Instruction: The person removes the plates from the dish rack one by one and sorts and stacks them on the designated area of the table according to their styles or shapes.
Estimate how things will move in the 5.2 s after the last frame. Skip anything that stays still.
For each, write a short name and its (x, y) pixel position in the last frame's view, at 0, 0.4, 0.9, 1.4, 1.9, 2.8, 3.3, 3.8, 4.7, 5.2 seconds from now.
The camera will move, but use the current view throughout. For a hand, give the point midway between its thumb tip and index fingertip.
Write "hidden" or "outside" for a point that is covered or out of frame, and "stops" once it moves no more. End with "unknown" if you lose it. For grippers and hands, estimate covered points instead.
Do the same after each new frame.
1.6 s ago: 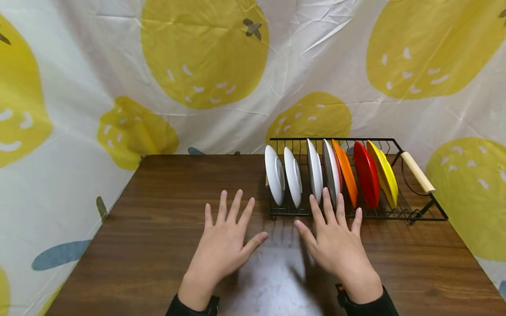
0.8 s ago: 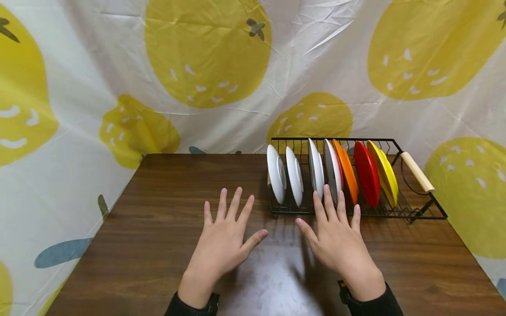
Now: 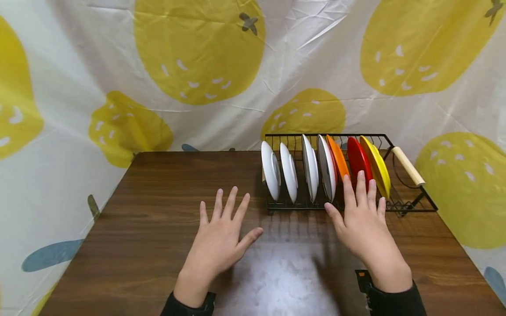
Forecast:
yellow plate: (376, 167) (376, 167) (376, 167) (376, 164) (379, 165) (377, 123) (308, 161) (295, 176) (283, 187) (284, 185)
right hand: (325, 188) (343, 183) (379, 175) (371, 186) (378, 184) (371, 172) (317, 199) (305, 210) (294, 219) (294, 218)

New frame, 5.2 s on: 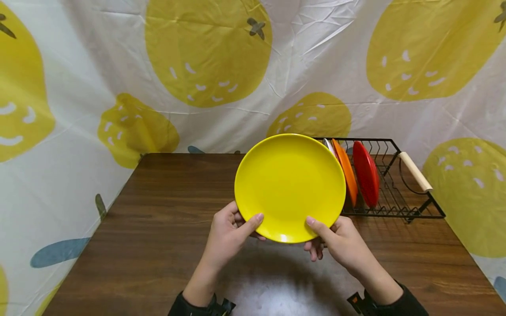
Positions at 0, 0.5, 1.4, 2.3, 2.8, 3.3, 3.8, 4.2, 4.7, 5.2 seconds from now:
yellow plate: (290, 188) (284, 175) (173, 133) (155, 174) (156, 183) (157, 185) stops
left hand: (259, 207) (251, 198) (169, 160) (155, 188) (153, 194) (155, 199) (152, 204) (143, 190) (165, 172) (214, 179)
right hand: (298, 221) (298, 223) (308, 212) (317, 212) (319, 212) (318, 210) (321, 210) (339, 196) (364, 175) (362, 175)

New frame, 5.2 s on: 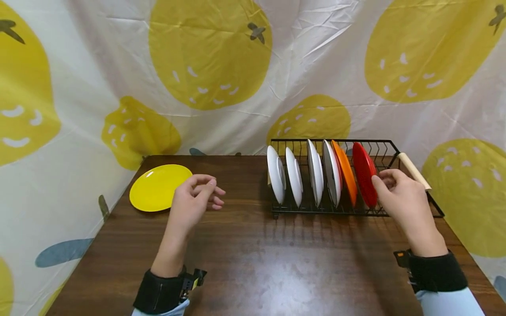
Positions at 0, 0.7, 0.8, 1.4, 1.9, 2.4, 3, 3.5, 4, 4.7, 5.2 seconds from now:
red plate: (364, 175) (366, 174) (366, 175) (369, 174) (374, 173) (382, 162) (397, 132) (362, 141) (325, 162) (306, 180) (307, 183)
left hand: (215, 180) (252, 202) (254, 205) (252, 204) (248, 199) (244, 197) (245, 196) (248, 194) (259, 190) (262, 193) (263, 196)
right hand: (362, 175) (362, 188) (362, 190) (368, 189) (377, 187) (385, 179) (397, 168) (365, 175) (337, 191) (323, 204) (324, 206)

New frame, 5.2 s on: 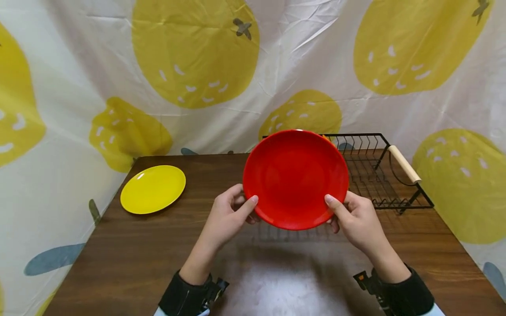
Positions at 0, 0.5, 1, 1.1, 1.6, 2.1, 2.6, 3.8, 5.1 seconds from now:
red plate: (296, 180) (292, 189) (290, 194) (290, 194) (288, 196) (286, 195) (265, 176) (149, 181) (150, 188)
orange plate: (325, 138) (325, 138) (325, 138) (325, 138) (325, 138) (325, 138) (325, 138) (325, 138) (336, 165)
left hand: (255, 193) (255, 196) (255, 200) (255, 201) (254, 203) (252, 199) (235, 187) (143, 196) (153, 205)
right hand: (316, 201) (313, 206) (312, 208) (313, 209) (311, 210) (308, 209) (316, 186) (332, 180) (331, 181)

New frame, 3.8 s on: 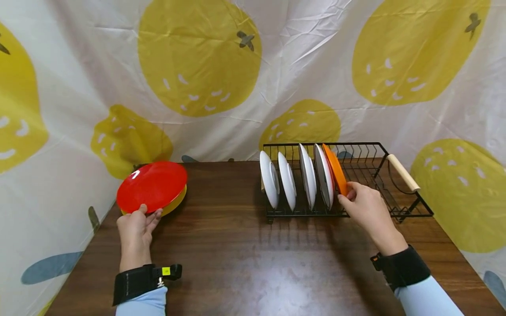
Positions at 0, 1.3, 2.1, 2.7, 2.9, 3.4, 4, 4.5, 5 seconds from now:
orange plate: (336, 172) (336, 173) (346, 175) (353, 173) (355, 170) (361, 156) (367, 137) (346, 142) (312, 155)
left hand: (144, 202) (154, 212) (156, 202) (161, 193) (161, 189) (166, 182) (189, 178) (208, 178) (238, 183)
right hand: (333, 187) (332, 188) (346, 189) (356, 186) (357, 184) (364, 176) (369, 169) (352, 177) (327, 183)

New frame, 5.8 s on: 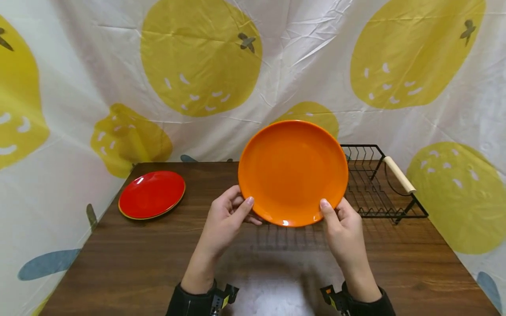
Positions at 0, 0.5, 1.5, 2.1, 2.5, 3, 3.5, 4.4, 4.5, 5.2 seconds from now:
orange plate: (293, 173) (296, 180) (289, 190) (290, 188) (287, 182) (248, 156) (187, 139) (148, 189) (148, 192) (150, 197)
left hand: (253, 192) (259, 200) (256, 211) (258, 210) (254, 206) (225, 187) (181, 171) (151, 205) stops
right hand: (311, 199) (314, 205) (311, 211) (313, 210) (313, 204) (314, 201) (316, 202) (314, 203) (314, 203) (319, 198)

